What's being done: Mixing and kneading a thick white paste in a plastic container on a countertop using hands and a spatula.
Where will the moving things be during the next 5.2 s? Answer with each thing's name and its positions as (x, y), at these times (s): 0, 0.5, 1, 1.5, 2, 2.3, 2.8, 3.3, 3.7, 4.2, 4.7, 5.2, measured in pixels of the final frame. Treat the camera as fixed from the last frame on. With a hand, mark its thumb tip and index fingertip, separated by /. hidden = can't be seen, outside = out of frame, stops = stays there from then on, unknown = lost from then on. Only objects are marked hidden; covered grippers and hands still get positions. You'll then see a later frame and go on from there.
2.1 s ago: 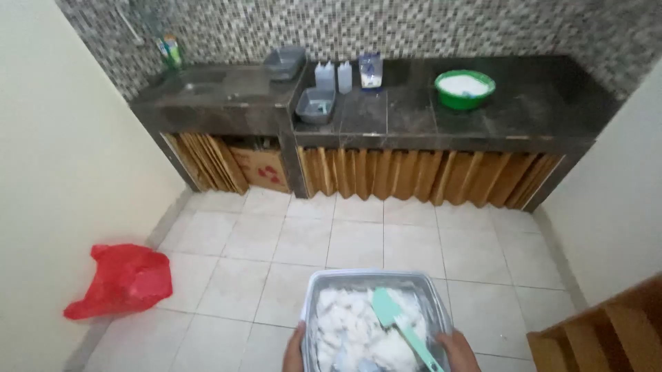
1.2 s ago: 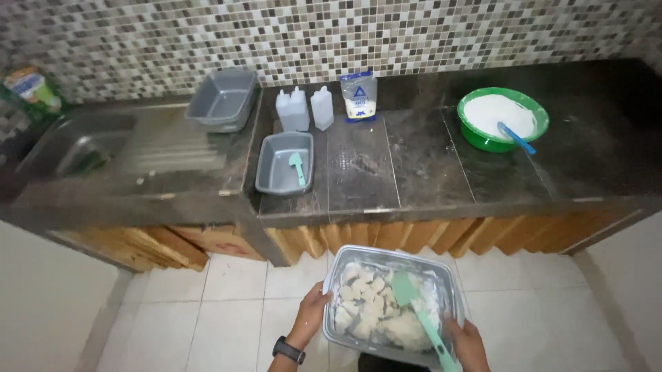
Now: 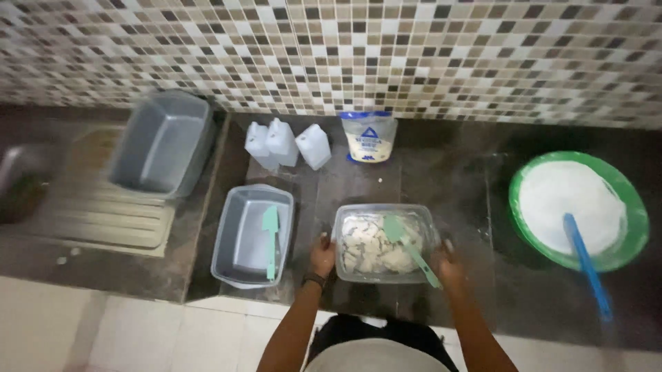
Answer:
mint green spatula: (410, 248) (410, 248) (410, 248) (410, 248) (410, 248) (410, 248) (410, 248) (410, 248) (409, 250) (409, 252) (422, 253) (390, 253)
small white plastic jerrycan: (313, 147) (314, 147) (326, 145) (414, 244) (433, 275) (436, 280) (433, 279) (424, 270) (377, 233) (318, 156) stops
left hand: (333, 239)/(326, 235) (316, 153)/(296, 132) (328, 157)/(315, 137) (392, 245)/(383, 208) (327, 259)/(320, 245) (333, 256)/(328, 243) (331, 254)/(328, 241) (343, 253)/(339, 233) (364, 237)/(364, 204) (319, 164)/(305, 151) (328, 211)/(325, 209) (333, 239)/(329, 223)
right hand: (433, 253)/(439, 249) (480, 278)/(471, 274) (454, 260)/(461, 244) (415, 271)/(429, 235) (435, 299)/(440, 261) (438, 307)/(444, 264) (436, 306)/(441, 264) (425, 296)/(433, 256) (375, 256)/(392, 218) (409, 256)/(418, 253) (424, 248)/(424, 248) (378, 247)/(381, 248)

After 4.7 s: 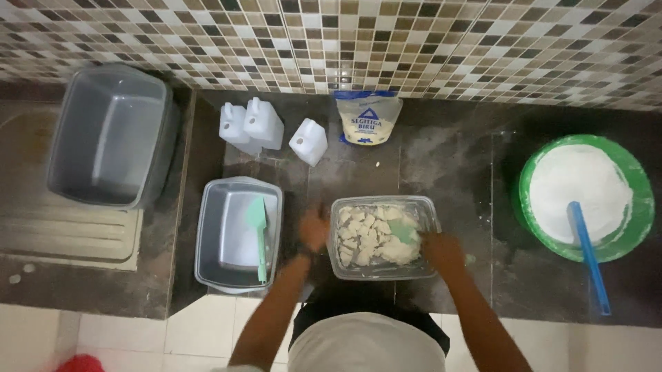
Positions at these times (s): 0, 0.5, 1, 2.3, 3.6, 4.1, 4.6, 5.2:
mint green spatula: (420, 239) (387, 239) (389, 243) (389, 240) (379, 253) (373, 255) (401, 243) (392, 249)
left hand: (324, 209)/(321, 205) (332, 241)/(325, 221) (331, 243)/(324, 223) (331, 253)/(323, 232) (329, 251)/(322, 234) (329, 245)/(323, 229) (325, 250)/(320, 232) (325, 251)/(320, 234)
right hand: (428, 244)/(427, 243) (379, 244)/(381, 242) (401, 256)/(389, 247) (404, 248)/(394, 238) (377, 256)/(380, 262) (384, 265)/(374, 251) (406, 239)/(407, 241) (399, 251)/(400, 247)

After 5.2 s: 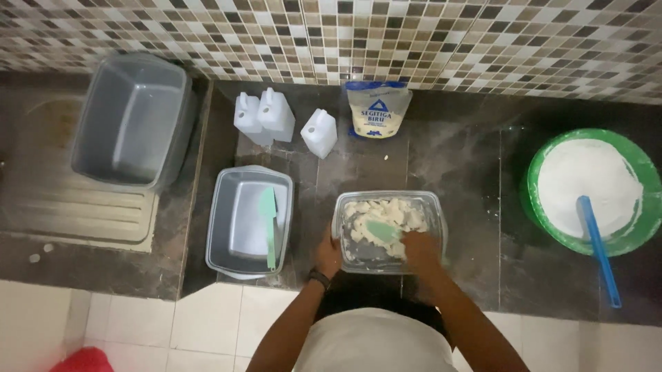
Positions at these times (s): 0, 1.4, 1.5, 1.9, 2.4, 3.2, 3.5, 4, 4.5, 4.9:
mint green spatula: (400, 239) (381, 218) (384, 221) (402, 238) (385, 217) (446, 235) (437, 230) (408, 239) (417, 245) (428, 239)
thick white dough: (387, 224) (383, 235) (380, 233) (383, 231) (377, 235) (390, 235) (388, 235) (371, 234) (382, 236) (410, 235)
right hand: (408, 241)/(408, 238) (391, 223)/(384, 214) (395, 227)/(388, 218) (407, 235)/(410, 244) (392, 221)/(391, 227) (446, 239)/(451, 242) (443, 229)/(448, 234) (391, 235)/(391, 236) (410, 243)/(410, 240) (434, 251)/(434, 259)

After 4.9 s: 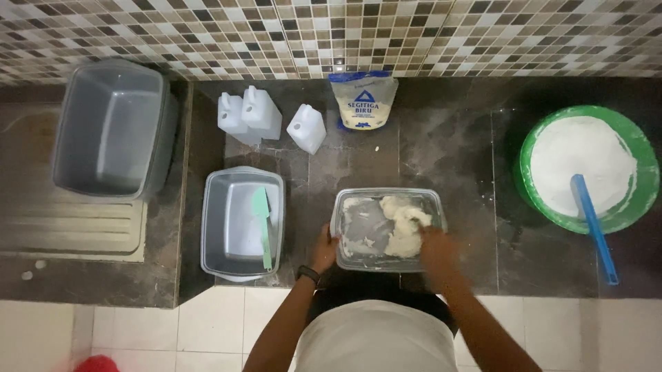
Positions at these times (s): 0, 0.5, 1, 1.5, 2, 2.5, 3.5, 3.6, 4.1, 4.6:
mint green spatula: (422, 229) (416, 241) (435, 238) (385, 233) (448, 228) (442, 231) (390, 262) (403, 254) (399, 249) (370, 239)
thick white dough: (403, 226) (386, 227) (389, 230) (373, 225) (384, 230) (381, 231) (365, 233) (367, 227) (367, 224) (365, 221)
left hand: (338, 233)/(334, 223) (339, 233)/(340, 223) (339, 235)/(340, 225) (341, 233)/(337, 220) (339, 233)/(337, 224) (338, 235)/(336, 228) (338, 237)/(335, 234) (335, 239)/(334, 233) (340, 236)/(336, 236) (339, 236)/(339, 236)
right hand: (429, 241)/(429, 249) (418, 244)/(412, 246) (445, 233)/(443, 241) (389, 243)/(388, 232) (450, 225)/(452, 235) (440, 229)/(448, 228) (394, 256)/(400, 263) (405, 251)/(407, 252) (408, 249)/(410, 263) (373, 249)/(375, 250)

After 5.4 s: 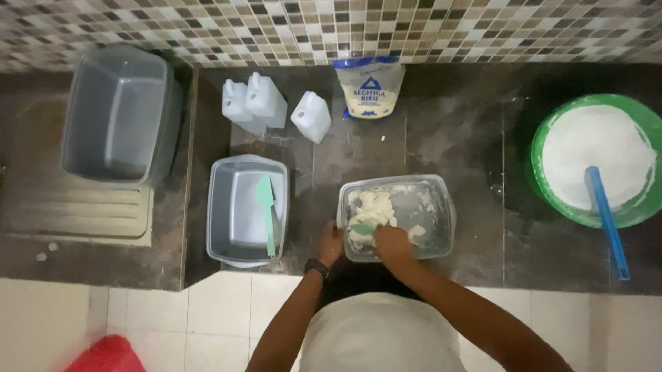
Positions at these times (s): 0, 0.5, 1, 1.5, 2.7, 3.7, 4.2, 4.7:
mint green spatula: (379, 231) (401, 236) (416, 220) (402, 229) (444, 208) (420, 230) (390, 219) (413, 200)
thick white dough: (371, 213) (378, 216) (379, 219) (374, 221) (378, 217) (379, 225) (373, 220) (378, 227)
right hand: (382, 236)/(383, 239) (407, 251)/(404, 242) (419, 229)/(409, 219) (407, 234)/(406, 233) (441, 222)/(429, 214) (421, 234)/(418, 232) (396, 223)/(391, 217) (420, 208)/(410, 199)

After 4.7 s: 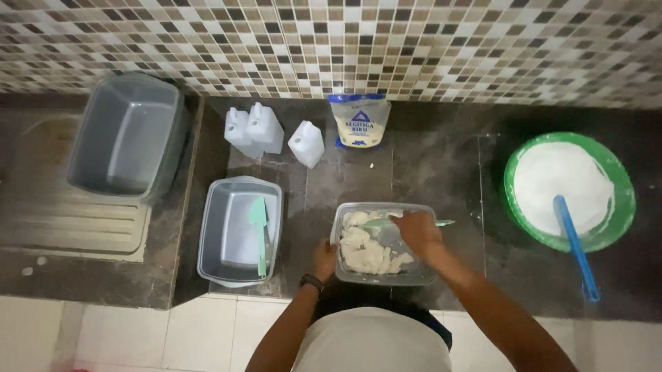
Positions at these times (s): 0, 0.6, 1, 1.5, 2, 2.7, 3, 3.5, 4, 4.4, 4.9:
gray plastic mixing container: (385, 244) (389, 241) (388, 243) (386, 243) (386, 244) (386, 239) (388, 238) (388, 235) (402, 253) (396, 249) (398, 247)
mint green spatula: (401, 222) (404, 237) (406, 246) (428, 237) (393, 261) (431, 249) (423, 250) (419, 254) (415, 258) (407, 256) (407, 256)
thick white dough: (368, 247) (370, 246) (371, 246) (369, 246) (363, 245) (374, 234) (371, 232) (365, 228) (385, 245) (378, 241) (380, 243)
left hand: (334, 245)/(335, 247) (337, 237)/(338, 232) (337, 238)/(337, 236) (333, 237)/(335, 237) (335, 239)/(335, 237) (335, 237)/(335, 235) (336, 237)/(336, 236) (335, 235)/(333, 232) (347, 248)/(346, 248) (346, 243)/(342, 240) (346, 242)/(341, 239)
right hand: (407, 229)/(398, 221) (382, 221)/(383, 226) (411, 247)/(410, 250) (428, 241)/(428, 246) (392, 260)/(393, 264) (427, 238)/(427, 242) (414, 248)/(417, 249) (374, 253)/(374, 246) (416, 259)/(414, 261) (398, 263)/(390, 256) (414, 266)/(416, 265)

